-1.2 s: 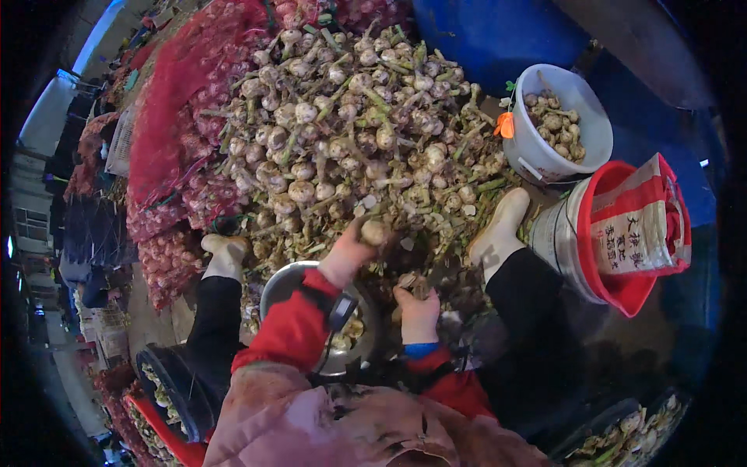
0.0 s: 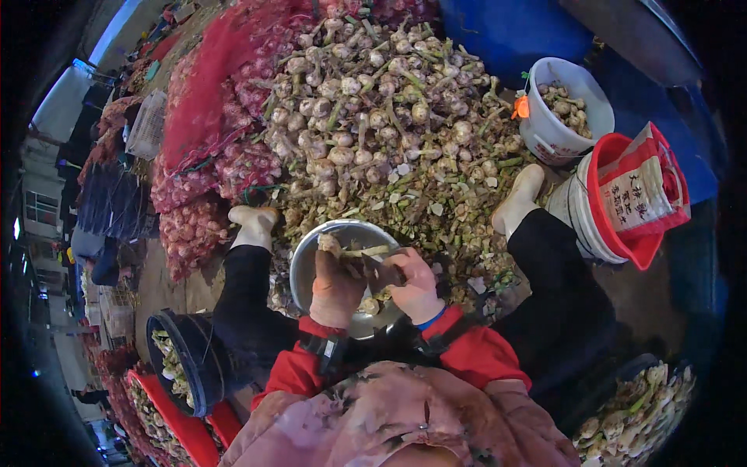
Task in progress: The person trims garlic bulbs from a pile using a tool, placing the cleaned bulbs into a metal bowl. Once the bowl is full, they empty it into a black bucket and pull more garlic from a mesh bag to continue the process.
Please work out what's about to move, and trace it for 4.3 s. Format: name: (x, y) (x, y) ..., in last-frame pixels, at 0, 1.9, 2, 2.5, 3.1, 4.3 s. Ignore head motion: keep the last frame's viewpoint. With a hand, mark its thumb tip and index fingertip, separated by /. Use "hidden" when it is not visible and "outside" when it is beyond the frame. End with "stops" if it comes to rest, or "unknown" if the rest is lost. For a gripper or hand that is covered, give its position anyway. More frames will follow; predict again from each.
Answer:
wide-bladed trimming knife: (381, 272) (361, 296) (360, 298) (377, 278) (422, 251) (438, 248)
garlic bulb with stalk: hidden (356, 276) (349, 283) (327, 258) hidden hidden
left hand: (323, 242)/(347, 234) (379, 297)/(358, 269) (376, 298)/(358, 272) (337, 266)/(345, 247) (355, 196)/(349, 183) (368, 172)/(369, 162)
right hand: (385, 279)/(388, 262) (387, 287)/(379, 280) (393, 278)/(387, 270) (385, 280)/(384, 264) (404, 260)/(409, 252) (424, 247)/(428, 243)

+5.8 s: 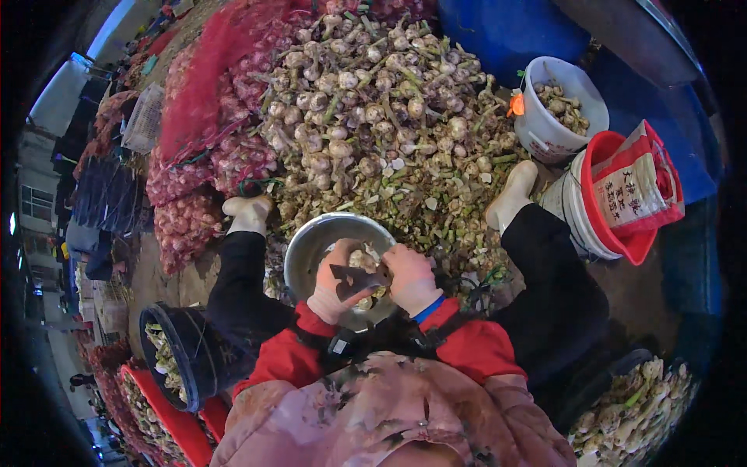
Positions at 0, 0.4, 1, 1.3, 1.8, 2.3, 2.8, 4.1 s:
wide-bladed trimming knife: (363, 279) (400, 253) (441, 233) (418, 241) (391, 253) (358, 282) (394, 257) (394, 249)
garlic bulb with stalk: (361, 262) (320, 242) hidden hidden hidden hidden hidden hidden
garlic bulb with stalk: hidden hidden hidden hidden (375, 234) (357, 263) (326, 243) hidden
left hand: (377, 282)/(361, 243) (334, 248)/(333, 226) (366, 244)/(360, 227) (364, 172)/(362, 156) (385, 252)/(370, 211) (373, 284)/(358, 244) (348, 251)/(345, 229) (305, 221)/(292, 199)
right hand: (392, 265)/(387, 258) (410, 251)/(412, 240) (419, 246)/(424, 241) (401, 248)/(404, 241) (399, 256)/(399, 239) (387, 277)/(381, 264) (401, 255)/(404, 244) (384, 253)/(390, 242)

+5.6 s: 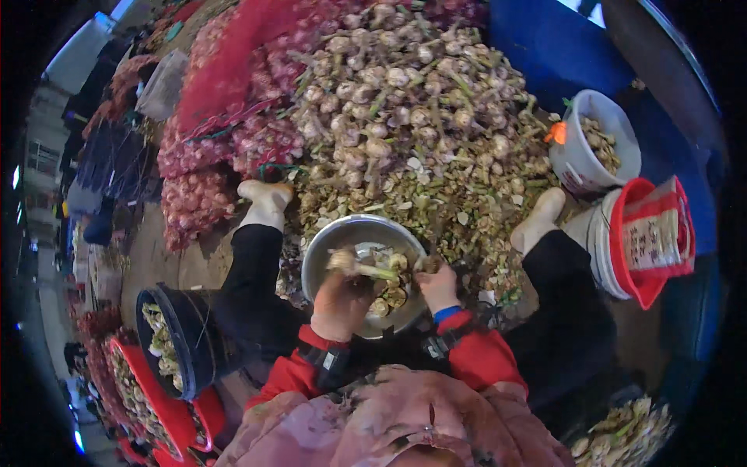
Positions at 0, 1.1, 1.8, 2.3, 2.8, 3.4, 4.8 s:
wide-bladed trimming knife: (430, 263) (349, 286) (383, 278) (412, 261) (401, 261) (349, 284) (418, 257)
garlic bulb with stalk: hidden (342, 268) (298, 263) (321, 260) hidden hidden hidden
left hand: (345, 273)/(347, 251) (357, 292)/(350, 256) (291, 262)/(311, 245) (308, 270)/(320, 248) (339, 183)/(327, 192) (359, 285)/(339, 234) (342, 276)/(339, 252)
right hand: (407, 266)/(410, 260) (376, 285)/(375, 274) (391, 279)/(389, 270) (397, 270)/(400, 262) (385, 267)/(390, 260) (377, 281)/(373, 273) (401, 271)/(403, 259)

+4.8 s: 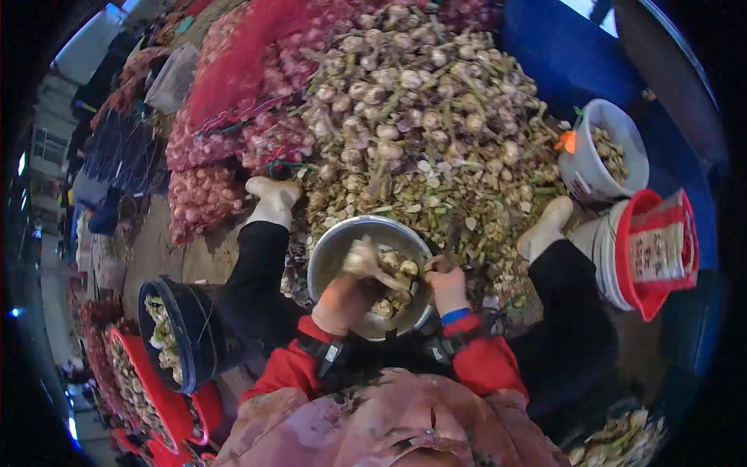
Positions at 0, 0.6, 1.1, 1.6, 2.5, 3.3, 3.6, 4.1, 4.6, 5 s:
wide-bladed trimming knife: (442, 260) (440, 263) (405, 273) (365, 298) (384, 284) (428, 262) (439, 252) (372, 294) (423, 272) (421, 273)
garlic bulb with stalk: hidden hidden (347, 244) (364, 276) (343, 257) hidden hidden hidden hidden hidden
large garlic bulb with stalk: (389, 152) (389, 152) (389, 152) (389, 152) (389, 152) (389, 150) (388, 170) (367, 276) (328, 264) (350, 261)
left hand: (368, 273)/(366, 248) (320, 211)/(317, 194) (356, 256)/(354, 225) (380, 301)/(364, 255) (335, 272)/(366, 254) (399, 160)/(372, 144) (399, 187)/(372, 153) (383, 300)/(364, 253) (340, 275)/(335, 244) (378, 279)/(372, 250)
right hand: (423, 272)/(427, 261) (415, 276)/(419, 266) (399, 279)/(404, 263) (395, 293)/(392, 285) (396, 289)/(392, 268) (410, 268)/(418, 258) (419, 260)/(426, 252) (399, 288)/(397, 281) (417, 270)/(421, 258) (415, 274)/(419, 265)

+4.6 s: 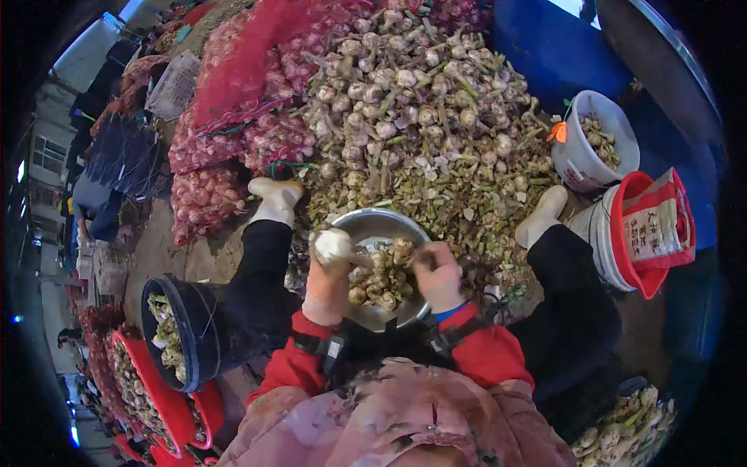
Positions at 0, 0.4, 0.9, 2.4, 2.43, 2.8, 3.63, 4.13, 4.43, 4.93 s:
wide-bladed trimming knife: (424, 259) (421, 262) (439, 244) (411, 270) (408, 270) (460, 229) (489, 224) (637, 189) (535, 231) (428, 251)
large garlic bulb with stalk: (333, 245) (354, 240) hidden hidden hidden hidden hidden hidden hidden hidden
garlic bulb with stalk: hidden hidden hidden (340, 248) (340, 248) (359, 260) (392, 226) (595, 114) hidden hidden
left hand: (344, 258)/(338, 230) (381, 260)/(374, 233) (393, 167)/(387, 152) (363, 262)/(346, 232) (361, 263)/(345, 232) (375, 271)/(359, 229) (402, 245)/(395, 204) (381, 181)/(375, 170) (395, 147)/(380, 134) (404, 216)/(406, 192)
right hand: (418, 257)/(421, 245) (415, 263)/(419, 254) (419, 257)/(423, 248) (409, 272)/(412, 255) (404, 274)/(407, 257) (413, 257)/(408, 243) (438, 243)/(440, 233) (584, 168)/(595, 153) (492, 226)/(498, 216) (428, 255)/(438, 241)

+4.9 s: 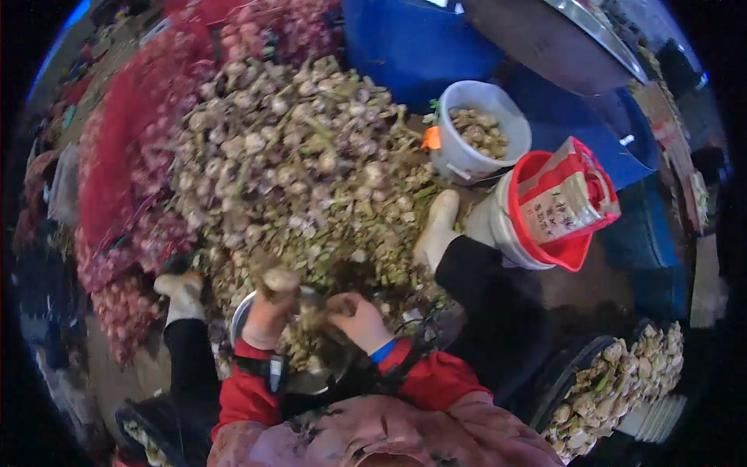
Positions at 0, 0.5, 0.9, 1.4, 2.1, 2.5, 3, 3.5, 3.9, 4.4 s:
wide-bladed trimming knife: (330, 311) (290, 368) (292, 363) (296, 351) (336, 293) (339, 286) (336, 294) (293, 353) (344, 300) (301, 353)
garlic bulb with stalk: (279, 281) (281, 349) (280, 353) (228, 340) hidden hidden hidden hidden hidden hidden
garlic bulb with stalk: hidden hidden hidden hidden hidden (237, 237) (301, 315) (286, 338) (305, 372) (284, 352)
left hand: (290, 296)/(285, 268) (307, 366)/(275, 329) (306, 372)/(277, 336) (222, 348)/(241, 323) (232, 257)/(219, 248) (240, 247)/(234, 242) (313, 340)/(291, 290) (306, 359)/(277, 319) (330, 392)/(304, 349) (307, 378)/(279, 340)
right hand: (332, 314)/(337, 297) (317, 354)/(311, 349) (314, 344)/(310, 337) (309, 346)/(303, 333) (324, 318)/(325, 312) (317, 310)/(317, 299) (312, 319)/(306, 299) (322, 344)/(314, 337) (343, 308)/(343, 298) (321, 334)/(317, 328)

